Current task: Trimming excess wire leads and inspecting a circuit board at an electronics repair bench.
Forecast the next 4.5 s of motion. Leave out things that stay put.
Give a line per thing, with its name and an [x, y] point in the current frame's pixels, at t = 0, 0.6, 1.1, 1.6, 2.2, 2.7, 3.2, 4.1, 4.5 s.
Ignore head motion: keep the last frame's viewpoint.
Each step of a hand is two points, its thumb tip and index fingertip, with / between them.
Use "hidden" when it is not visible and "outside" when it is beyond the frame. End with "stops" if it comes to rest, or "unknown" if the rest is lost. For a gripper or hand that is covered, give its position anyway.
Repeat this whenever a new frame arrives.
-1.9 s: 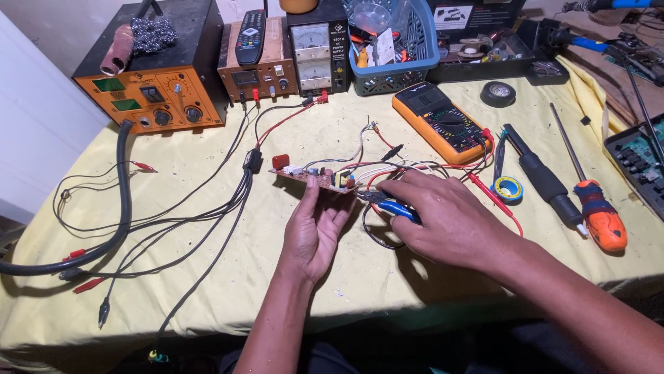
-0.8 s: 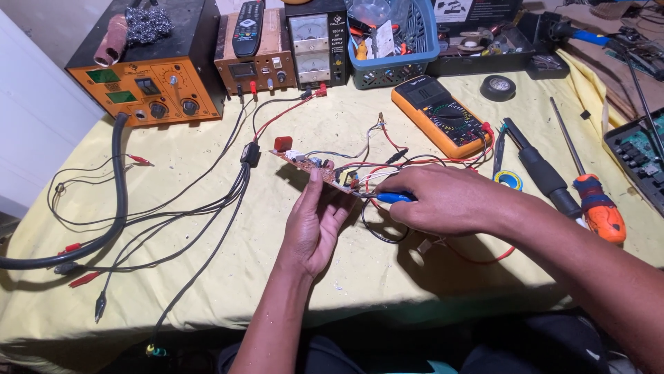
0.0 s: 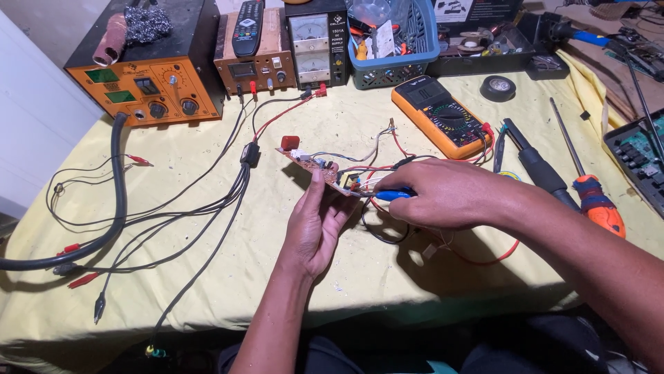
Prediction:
circuit board with attached wires: [319, 171] [316, 168] [319, 169] [316, 171] [319, 173] [317, 171] [343, 186] [366, 214] [374, 222]
blue-handled wire cutters: [392, 194] [396, 196] [397, 200] [399, 203] [400, 201] [401, 199] [410, 188] [435, 191] [438, 215]
left hand: [318, 168]/[340, 162] [325, 175]/[335, 166] [327, 175]/[334, 165] [329, 179]/[332, 172] [330, 176]/[338, 171] [331, 179]/[330, 176] [377, 184]/[372, 179] [358, 191]/[367, 174] [364, 204]/[361, 178]
right hand: [406, 215]/[382, 204] [407, 213]/[389, 212] [404, 210]/[399, 220] [402, 217]/[393, 222] [402, 215]/[383, 207] [396, 210]/[384, 202] [392, 180]/[395, 175] [417, 195]/[402, 177] [412, 220]/[396, 208]

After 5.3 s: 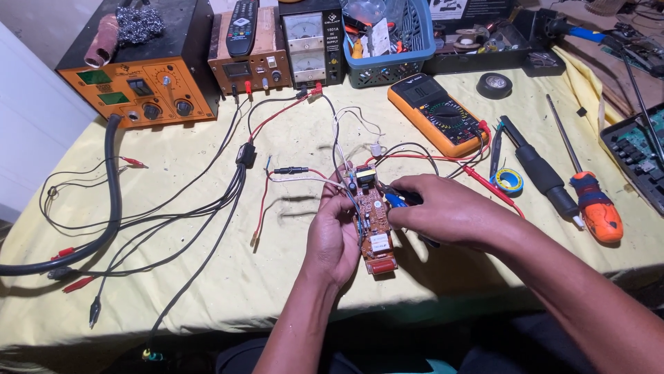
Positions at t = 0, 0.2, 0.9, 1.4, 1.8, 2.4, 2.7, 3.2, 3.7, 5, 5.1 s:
circuit board with attached wires: [373, 220] [374, 219] [375, 214] [377, 216] [364, 218] [373, 220] [381, 219] [380, 216] [379, 213] [388, 215] [386, 215]
blue-handled wire cutters: [402, 201] [399, 198] [392, 192] [399, 188] [432, 206] [415, 194] [411, 194] [403, 194] [395, 189] [411, 171] [412, 174]
left hand: [355, 204]/[349, 171] [357, 205]/[346, 168] [361, 204]/[345, 169] [361, 202]/[353, 173] [356, 200]/[362, 177] [365, 201]/[359, 175] [373, 199]/[353, 175] [375, 195]/[347, 177] [373, 199]/[342, 177] stops
right hand: [384, 219]/[390, 191] [384, 218]/[392, 192] [384, 207]/[389, 195] [406, 198]/[402, 217] [409, 200]/[397, 209] [416, 203]/[402, 202] [410, 203]/[406, 192] [402, 200]/[398, 177] [397, 196]/[392, 180] [421, 179]/[403, 155] [419, 182]/[401, 156]

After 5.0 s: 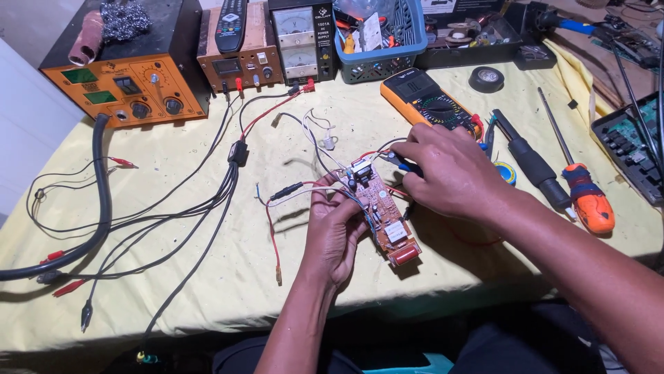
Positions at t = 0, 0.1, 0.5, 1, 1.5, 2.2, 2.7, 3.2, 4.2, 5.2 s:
circuit board with attached wires: [383, 211] [381, 211] [380, 214] [382, 215] [375, 215] [362, 210] stops
blue-handled wire cutters: [406, 166] [407, 170] [415, 162] [406, 154] [423, 178] [417, 185] [413, 174] [412, 158] [404, 150] [399, 150]
left hand: [371, 201]/[341, 177] [368, 200]/[339, 176] [367, 195]/[342, 171] [373, 195]/[352, 169] [373, 189]/[361, 166] [373, 179]/[360, 156] [372, 180]/[361, 160] [372, 186]/[360, 163] [368, 183]/[360, 169] [373, 185]/[361, 172]
right hand: [415, 174]/[397, 151] [413, 177]/[396, 152] [391, 174]/[385, 177] [394, 163]/[389, 167] [392, 165]/[386, 173] [386, 162]/[383, 172] [380, 166]/[377, 170] [385, 179]/[382, 163] [381, 152]/[376, 154] [376, 148]/[375, 149]

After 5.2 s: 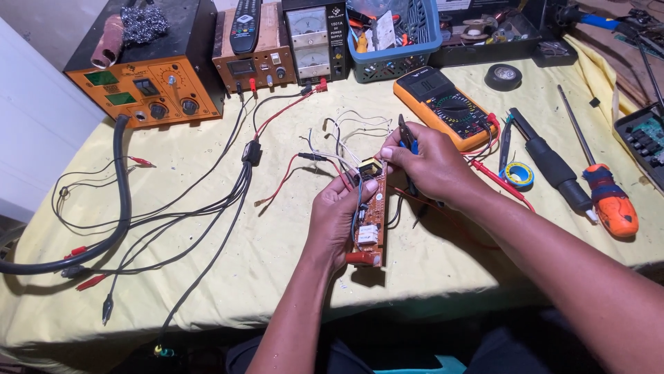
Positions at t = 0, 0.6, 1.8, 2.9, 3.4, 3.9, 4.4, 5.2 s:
blue-handled wire cutters: [412, 151] [423, 153] [439, 188] [446, 189] [444, 189] [422, 159] [416, 144] [450, 164]
left hand: [385, 186]/[373, 172] [388, 188]/[369, 162] [383, 192]/[366, 159] [387, 190]/[374, 160] [372, 187]/[369, 166] [371, 187]/[371, 169] [371, 191]/[374, 175] [378, 192]/[379, 172]
right hand: [388, 148]/[387, 150] [387, 151]/[384, 151] [400, 170]/[400, 178] [404, 167]/[403, 178] [395, 162]/[398, 173] [394, 160]/[391, 163] [395, 153]/[394, 162] [396, 161]/[396, 166]

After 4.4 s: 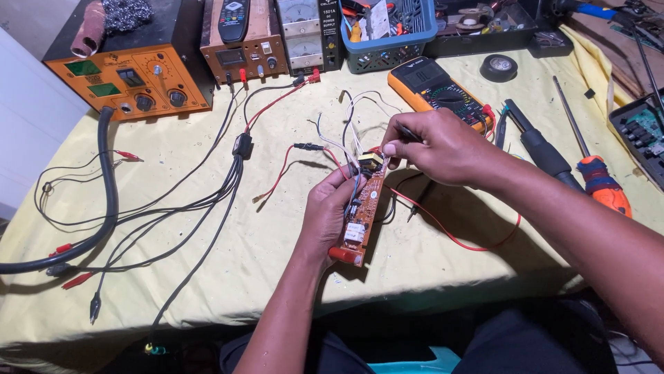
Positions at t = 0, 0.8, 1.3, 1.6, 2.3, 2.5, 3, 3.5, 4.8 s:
blue-handled wire cutters: [412, 136] [446, 157] [441, 147] [433, 149] [422, 170] [422, 169] [417, 147] [420, 145] [448, 141]
right hand: [390, 145]/[389, 155] [391, 153]/[391, 159] [389, 161]/[383, 155] [384, 155]/[383, 154] [386, 147]/[384, 151] [387, 146]/[384, 149] [392, 152]/[385, 152] [394, 158]/[395, 159] [444, 75]/[439, 87]

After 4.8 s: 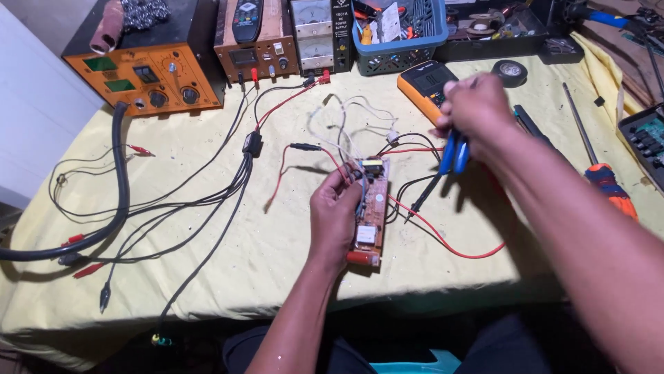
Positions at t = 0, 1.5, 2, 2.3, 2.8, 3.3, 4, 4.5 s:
circuit board with attached wires: [369, 212] [358, 189] [355, 183] stops
blue-handled wire cutters: [454, 145] [581, 247] [577, 255] [571, 255] [568, 255] stops
left hand: [370, 184]/[366, 167] [335, 156]/[376, 145] [331, 149]/[365, 136] [322, 131]/[375, 128] [316, 131]/[368, 122] [316, 133]/[372, 126] [320, 131]/[376, 127] [322, 132]/[377, 133]
right hand: [452, 80]/[447, 92] [521, 197]/[522, 200] [515, 204]/[512, 209] [515, 204]/[513, 210] [517, 206]/[513, 211] stops

